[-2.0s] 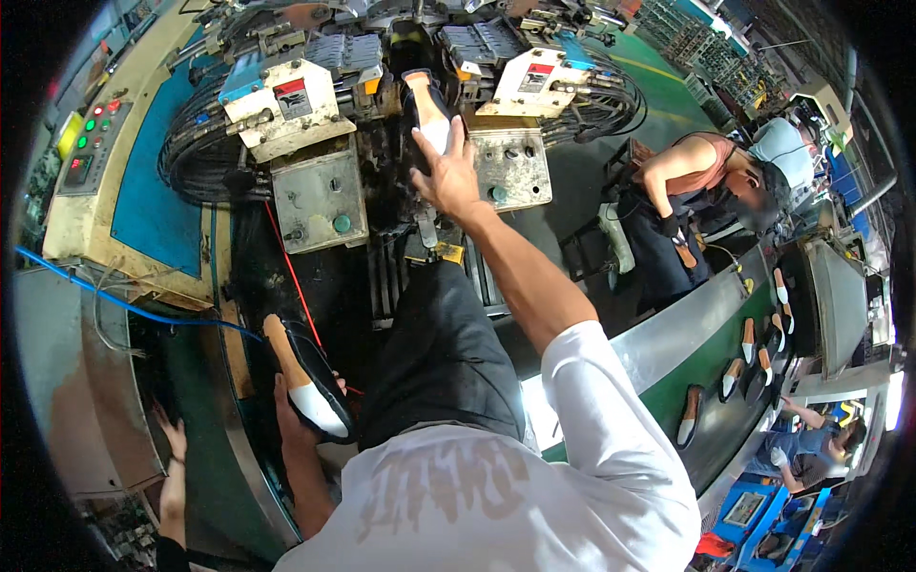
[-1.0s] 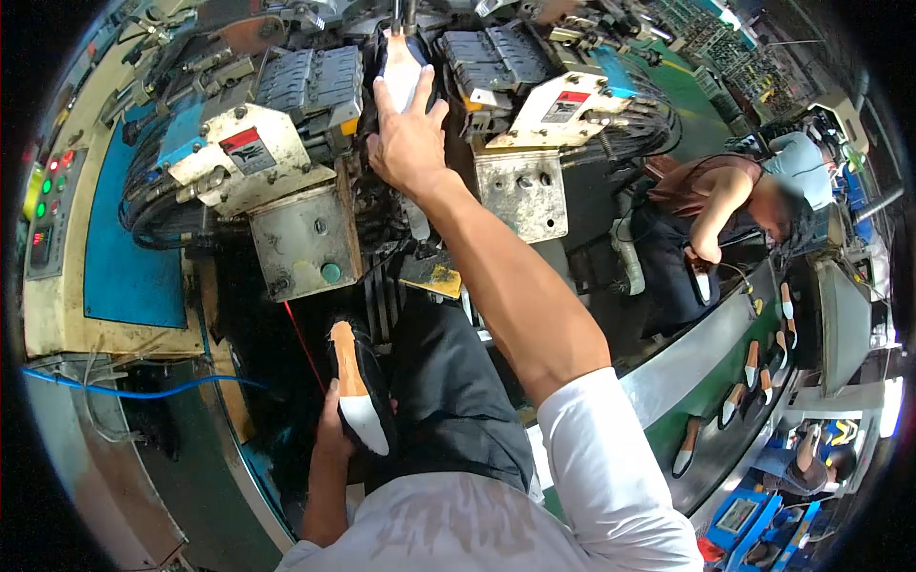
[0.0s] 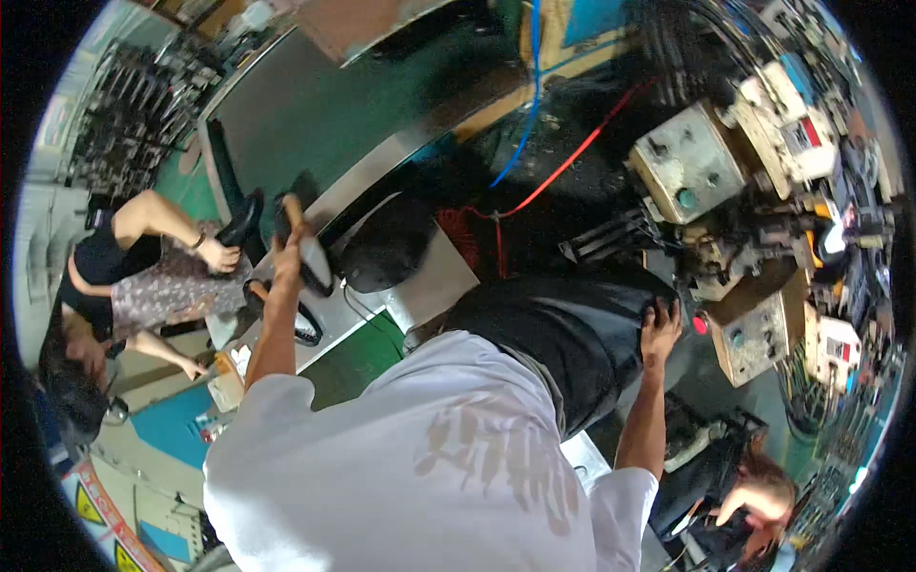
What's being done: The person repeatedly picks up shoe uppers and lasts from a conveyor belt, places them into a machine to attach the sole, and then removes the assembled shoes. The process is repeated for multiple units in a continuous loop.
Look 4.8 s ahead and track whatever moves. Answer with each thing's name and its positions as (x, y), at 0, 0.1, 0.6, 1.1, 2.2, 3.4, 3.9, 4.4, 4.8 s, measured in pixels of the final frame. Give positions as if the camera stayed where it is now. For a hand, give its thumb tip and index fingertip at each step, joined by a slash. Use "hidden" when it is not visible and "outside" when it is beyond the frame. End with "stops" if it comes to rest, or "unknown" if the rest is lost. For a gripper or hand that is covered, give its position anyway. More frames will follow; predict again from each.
black shoe with tan and white sole: (303, 245) (296, 268) hidden hidden hidden hidden hidden hidden hidden
black shoe with tan and white sole: (834, 229) (834, 229) (834, 229) (834, 229) (834, 229) (834, 229) (783, 253) (656, 237) (616, 246)
black shoe with tan and white sole: hidden hidden hidden (468, 507) (601, 379) (613, 362) (753, 343) (800, 254) (807, 254)
left hand: (298, 222)/(278, 229) (296, 226)/(271, 221) (429, 139)/(433, 114) (641, 331)/(658, 326) (689, 397)/(694, 396) (670, 336)/(666, 335) (799, 254)/(795, 249) (632, 210)/(631, 217) (589, 219)/(593, 236)
right hand: (650, 313)/(660, 303) (646, 310)/(655, 301) (630, 406)/(640, 402) (440, 515)/(456, 537) (637, 424)/(629, 386) (581, 403)/(615, 387) (728, 369)/(763, 352) (759, 262)/(788, 247) (773, 258)/(796, 249)

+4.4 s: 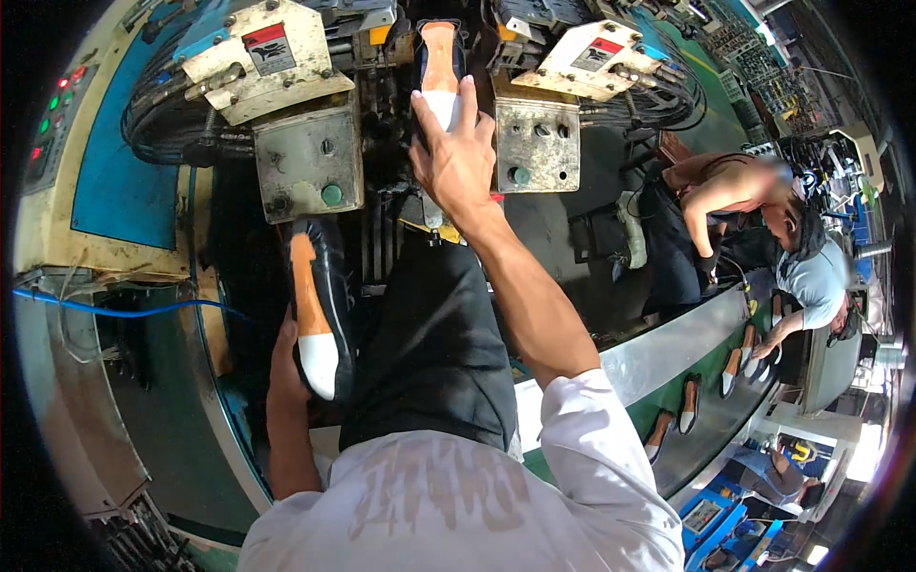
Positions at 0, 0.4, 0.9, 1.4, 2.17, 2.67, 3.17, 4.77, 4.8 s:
black shoe with tan and white sole: (319, 310) (321, 346) (348, 311) (336, 285) (261, 510) (298, 523) hidden hidden hidden
black shoe with tan and white sole: (439, 79) (436, 74) (425, 5) outside (439, 5) stops
black shoe with tan and white sole: (657, 436) (657, 436) (657, 436) (657, 436) (657, 436) (657, 436) (657, 436) (519, 360) (511, 356)
left hand: (291, 320)/(312, 297) (298, 347)/(322, 335) (322, 321)/(334, 312) (310, 302)/(330, 286) (260, 512)/(253, 517) (290, 524)/(278, 533) (276, 344)/(270, 321) (551, 334)/(566, 312) (541, 323)/(554, 303)
right hand: (419, 148)/(417, 99) (419, 130)/(420, 92) (413, 31)/(416, 4) (412, 21)/outside (431, 275)/(423, 258) (430, 285)/(427, 269) (471, 314)/(474, 297) (516, 405)/(543, 368) (509, 401)/(535, 361)

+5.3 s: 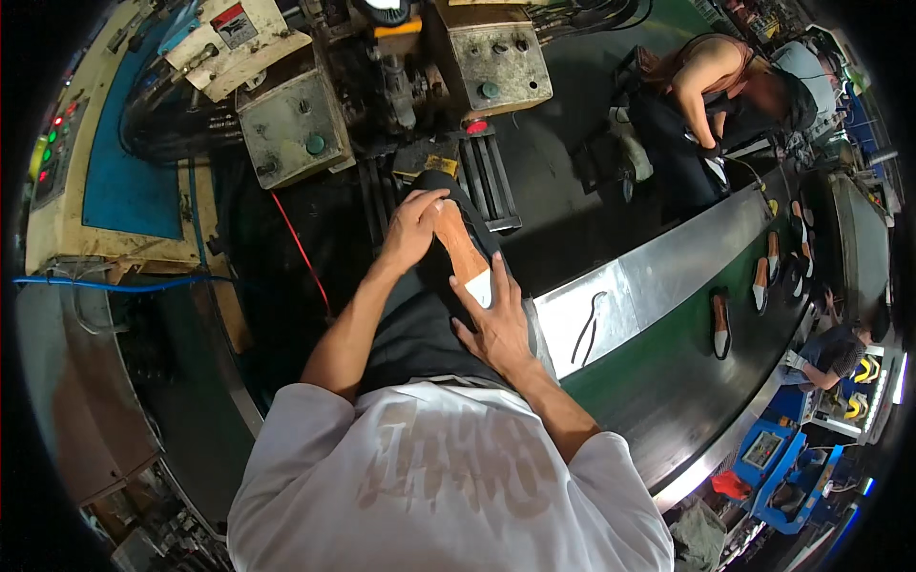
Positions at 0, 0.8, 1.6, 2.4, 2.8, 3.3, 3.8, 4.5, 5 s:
black shoe with tan and white sole: (386, 7) (391, 24) (288, 227) (302, 321) (311, 304) (335, 247) (343, 224) (263, 380) (317, 494)
black shoe with tan and white sole: (462, 252) (520, 155) outside (387, 8) (388, 4) outside outside outside outside
left hand: (436, 204)/(443, 192) (361, 22)/(376, 30) (240, 210)/(291, 191) (255, 304)/(301, 286) (279, 295)/(325, 291) (306, 245)/(345, 248) (313, 220)/(356, 222) (242, 378)/(258, 366) (295, 494)/(296, 506)
right hand: (461, 321)/(452, 280) (511, 245)/(511, 203) (390, 72)/(384, 33) (379, 87)/(365, 44) (385, 88)/(371, 40) (358, 17)/outside outside (434, 210)/(429, 194) (428, 208)/(420, 187)

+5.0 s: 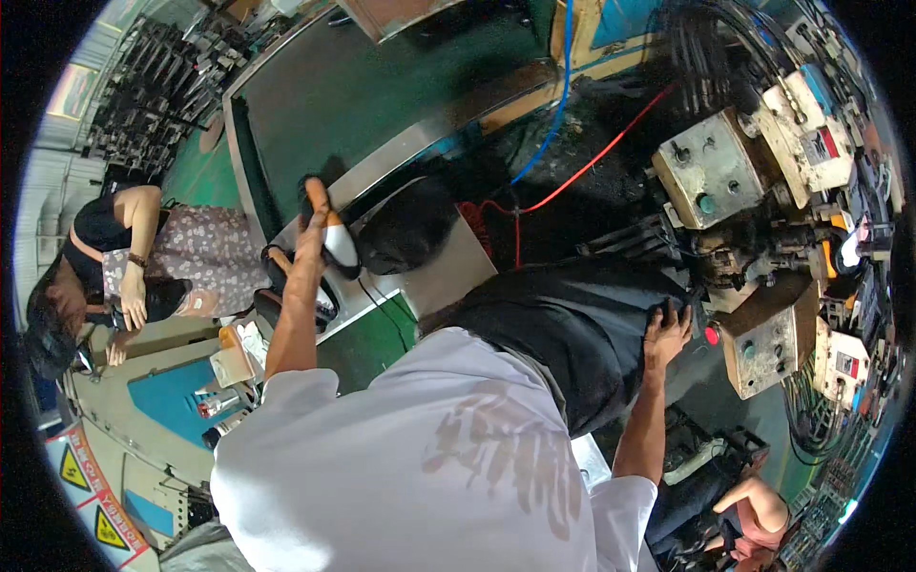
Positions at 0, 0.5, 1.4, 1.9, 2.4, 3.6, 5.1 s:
black shoe with tan and white sole: (546, 570) (546, 570) (546, 570) (527, 563) (571, 512) (648, 404) (719, 415)
left hand: (324, 202)/(303, 200) (364, 124)/(359, 109) (651, 341)/(656, 338) (634, 290)/(638, 284) (648, 460)/(658, 464) (687, 363)/(694, 365) (764, 230)/(759, 216)
right hand: (656, 312)/(671, 300) (650, 305)/(661, 300) (490, 554)/(505, 568) (519, 550)/(518, 569) (551, 492)/(549, 496) (665, 373)/(685, 376) (630, 405)/(666, 400)

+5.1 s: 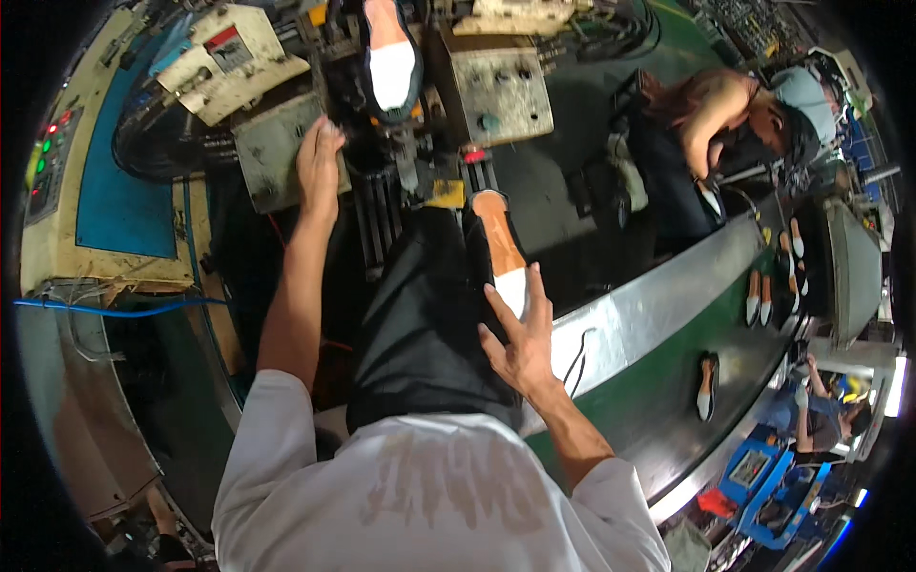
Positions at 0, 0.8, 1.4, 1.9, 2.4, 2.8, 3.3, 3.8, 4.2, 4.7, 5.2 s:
black shoe with tan and white sole: (388, 57) (337, 105) (307, 170) (326, 243) (357, 217) (371, 232) (385, 250) (265, 321) (269, 514) (340, 536) hidden
black shoe with tan and white sole: (498, 257) (398, 28) (383, 40) outside outside outside outside stops
left hand: (326, 125)/(324, 117) (331, 157)/(275, 93) (300, 226)/(244, 171) (292, 245)/(303, 216) (338, 216)/(323, 186) (363, 245)/(335, 206) (381, 277)/(332, 203) (276, 364)/(203, 331) (267, 512)/(255, 531) (314, 516)/(301, 520) (310, 260)/(308, 236)
right hand: (486, 328)/(488, 290) (398, 102)/(391, 56) (372, 116)/(376, 64) (358, 33)/outside (348, 20)/outside (360, 197)/(385, 159) (387, 313)/(412, 234) (425, 291)/(418, 266) (424, 286)/(417, 271) (424, 306)/(415, 290) (467, 282)/(463, 267)

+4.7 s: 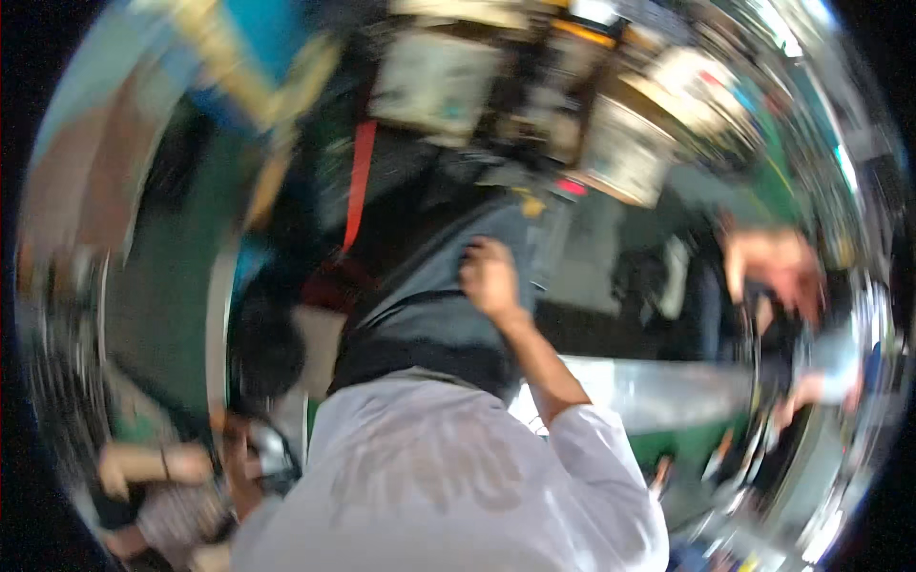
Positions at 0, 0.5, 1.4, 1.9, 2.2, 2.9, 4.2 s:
black shoe with tan and white sole: (594, 9) (594, 9) (594, 9) (594, 9) (594, 9) (594, 9) (575, 69)
black shoe with tan and white sole: (640, 492) (640, 492) (640, 492) (628, 492) (602, 492) (564, 305) (638, 156)
left hand: (229, 408)/(214, 403) (408, 173)/(417, 155) (567, 306)/(573, 309) (491, 226)/(496, 227) (519, 257)/(526, 259) (586, 241)/(595, 233) (581, 51)/(578, 58)
right hand: (469, 276)/(469, 259) (519, 277)/(522, 263) (610, 499)/(632, 501) (608, 488)/(627, 495) (580, 483)/(598, 499) (533, 319)/(563, 299) (590, 236)/(615, 191)

